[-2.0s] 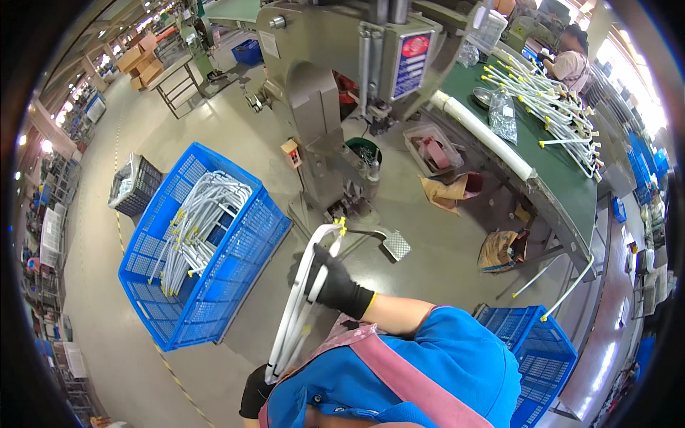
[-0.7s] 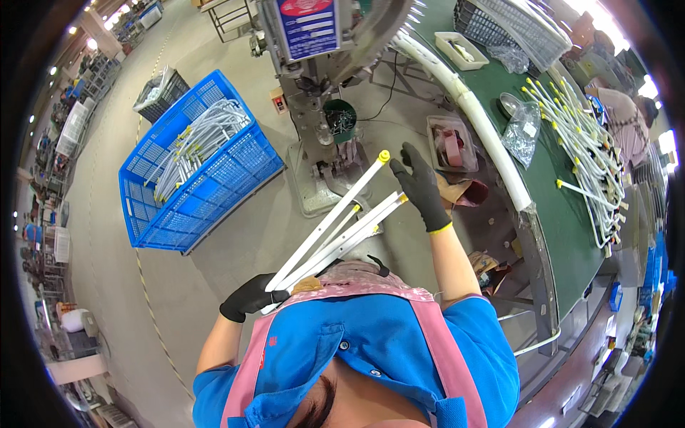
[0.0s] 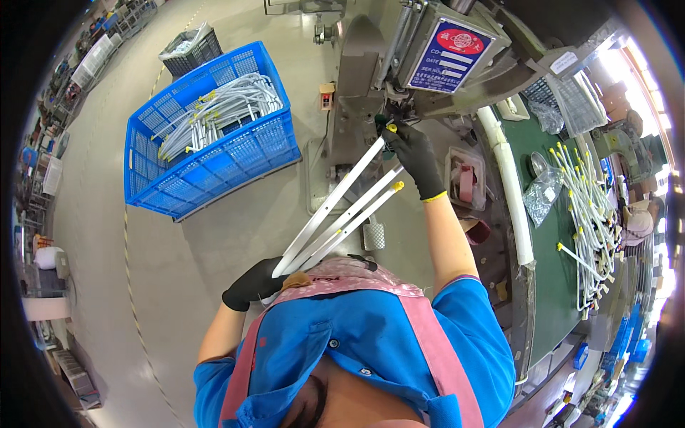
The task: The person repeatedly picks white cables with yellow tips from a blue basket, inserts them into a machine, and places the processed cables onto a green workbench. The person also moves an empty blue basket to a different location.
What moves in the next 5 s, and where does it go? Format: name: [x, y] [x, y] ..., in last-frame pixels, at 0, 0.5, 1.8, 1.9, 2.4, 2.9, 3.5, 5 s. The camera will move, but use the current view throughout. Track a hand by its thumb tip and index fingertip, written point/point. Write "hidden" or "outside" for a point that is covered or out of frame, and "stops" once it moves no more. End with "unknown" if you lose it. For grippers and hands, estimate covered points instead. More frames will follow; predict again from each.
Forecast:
right hand: [386, 134]/[390, 132] [387, 139]/[390, 136] [400, 170]/[401, 166] [401, 168]/[401, 167] [403, 156]/[405, 151] [398, 136]/[404, 129] [389, 135]/[393, 127] [388, 135]/[393, 127]

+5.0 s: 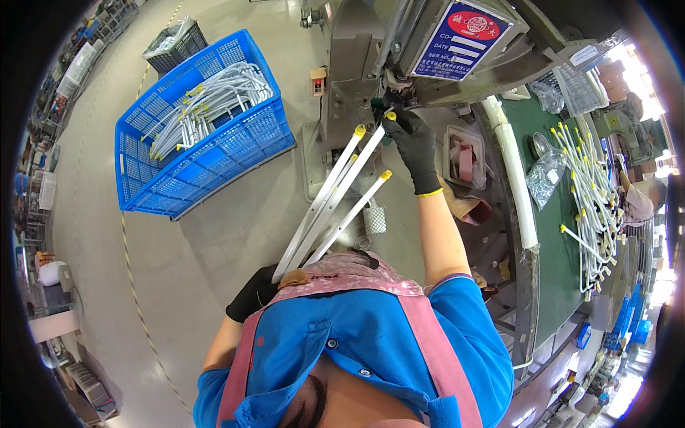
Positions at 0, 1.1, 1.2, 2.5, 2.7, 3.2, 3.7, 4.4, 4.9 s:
bundle of white U-shaped tubes with yellow tips: [335, 201] [332, 201] [332, 201] [312, 207] [304, 202] [313, 196] [285, 188] [423, 216] [443, 240]
left hand: [288, 283]/[294, 268] [284, 279]/[291, 274] [284, 279]/[291, 274] [274, 276]/[275, 275] [273, 271]/[275, 269] [277, 262]/[279, 257] [276, 247]/[277, 227] [364, 258]/[378, 181] [364, 286]/[392, 249]
right hand: [388, 122]/[392, 113] [389, 159]/[391, 151] [388, 158]/[390, 150] [376, 128]/[382, 125] [376, 135]/[379, 130] [527, 146]/[526, 142] [421, 220]/[415, 224] [437, 245]/[403, 242] [493, 206]/[463, 192]

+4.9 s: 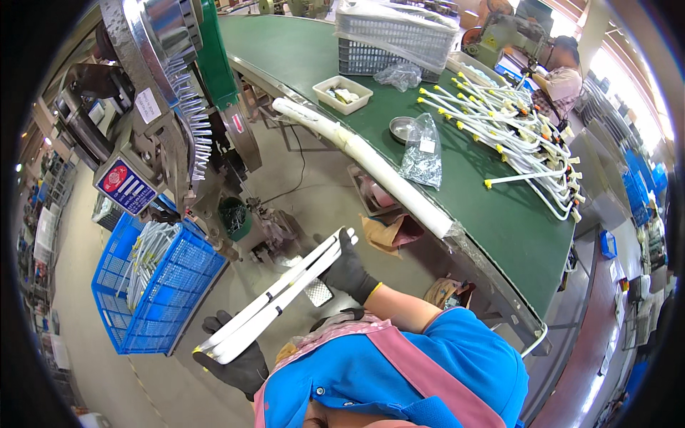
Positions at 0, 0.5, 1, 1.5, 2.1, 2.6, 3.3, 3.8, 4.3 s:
bundle of white U-shaped tubes with yellow tips: [276, 297] [282, 298] [281, 266] [223, 293] [204, 305] [210, 300] [220, 300] [216, 301] [203, 302]
left hand: [194, 354]/[204, 324] [234, 374]/[259, 346] [270, 314]/[275, 301] [228, 358]/[229, 339] [206, 369]/[209, 355] [207, 364]/[211, 353] [205, 360]/[212, 353] [203, 357]/[211, 360] [200, 361]/[207, 354]
right hand: [347, 231]/[312, 237] [317, 232]/[295, 238] [259, 328]/[255, 334] [238, 232]/[239, 219] [205, 228]/[211, 224] [205, 230]/[212, 224] [226, 239]/[237, 228] [234, 236]/[240, 236] [214, 224]/[220, 222]

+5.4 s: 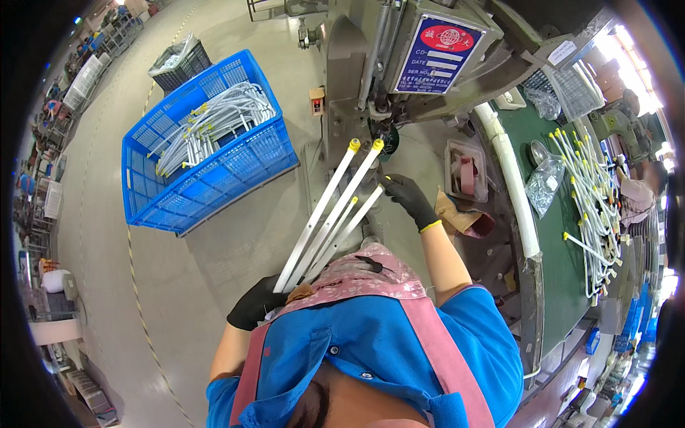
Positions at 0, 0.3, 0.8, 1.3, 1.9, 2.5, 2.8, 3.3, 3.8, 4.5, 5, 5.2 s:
bundle of white U-shaped tubes with yellow tips: [332, 219] [335, 214] [322, 207] [318, 207] [323, 213] [321, 225] [311, 225] [319, 223] [318, 229] [288, 313] [420, 415] outside
left hand: [297, 293]/[302, 286] [296, 298]/[303, 287] [287, 279]/[290, 270] [297, 269]/[298, 259] [302, 287]/[303, 272] [295, 297]/[300, 280] [294, 293]/[295, 279] [299, 291]/[300, 280] [306, 293]/[306, 283] [317, 317]/[296, 293] outside outside
right hand: [382, 179]/[379, 178] [383, 175]/[381, 170] [378, 140]/[381, 131] [372, 139]/[376, 129] [372, 143]/[376, 129] [379, 138]/[381, 129] [380, 140]/[381, 133] [380, 156]/[381, 151] [381, 192]/[379, 188] [373, 241]/[366, 240] [452, 369]/[426, 382] [450, 385]/[435, 394]

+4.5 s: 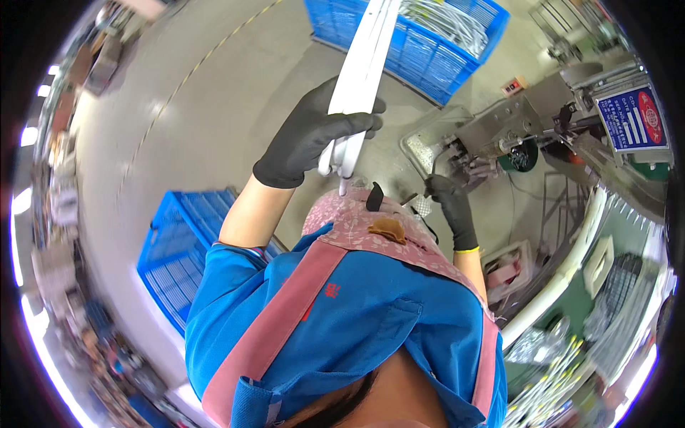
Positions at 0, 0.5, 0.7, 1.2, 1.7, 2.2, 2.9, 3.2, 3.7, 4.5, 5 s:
bundle of white U-shaped tubes with yellow tips: [359, 86] [280, 317] [238, 371] [224, 391] [218, 350] [217, 326] [217, 326] [217, 326] hidden hidden hidden
blue plastic basket of white tubes: [417, 37] [417, 37] [417, 37] [417, 37] [417, 37] [417, 37] [417, 37] [417, 37] [417, 37] [417, 37] [411, 10]
left hand: [369, 118]/[377, 96] [195, 323]/[202, 287] [151, 393]/[145, 364] [196, 416]/[192, 408] [254, 404]/[254, 395] [316, 363]/[318, 361] [255, 298]/[254, 295] [252, 237]/[251, 235] [287, 152]/[288, 150] [350, 41]/[353, 33] [346, 39]/[350, 24]
right hand: [435, 184]/[429, 180] [347, 331]/[316, 311] [318, 343]/[299, 332] [260, 363]/[256, 357] [241, 335]/[241, 331] [285, 341]/[278, 336] [298, 238]/[305, 230] [360, 205]/[368, 200] [381, 161]/[388, 163] [464, 93]/[469, 102] [461, 97]/[469, 99]

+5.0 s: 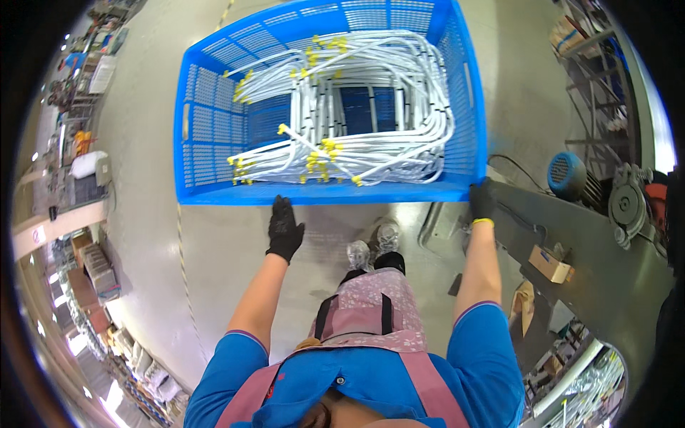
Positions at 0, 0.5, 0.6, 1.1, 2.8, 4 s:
blue plastic basket of white tubes: [334, 110] [340, 129] [339, 132] [352, 123] stops
bundle of white U-shaped tubes with yellow tips: hidden hidden hidden [412, 135] [415, 94] outside
left hand: [301, 224]/[285, 200] [339, 196]/[338, 178] [377, 194]/[374, 182] [429, 171]/[410, 162] [373, 170]/[404, 139] outside/[362, 411]
right hand: [471, 185]/[481, 179] [431, 222]/[443, 219] [426, 226]/[438, 224] [424, 230]/[437, 229] [424, 221]/[437, 220] outside

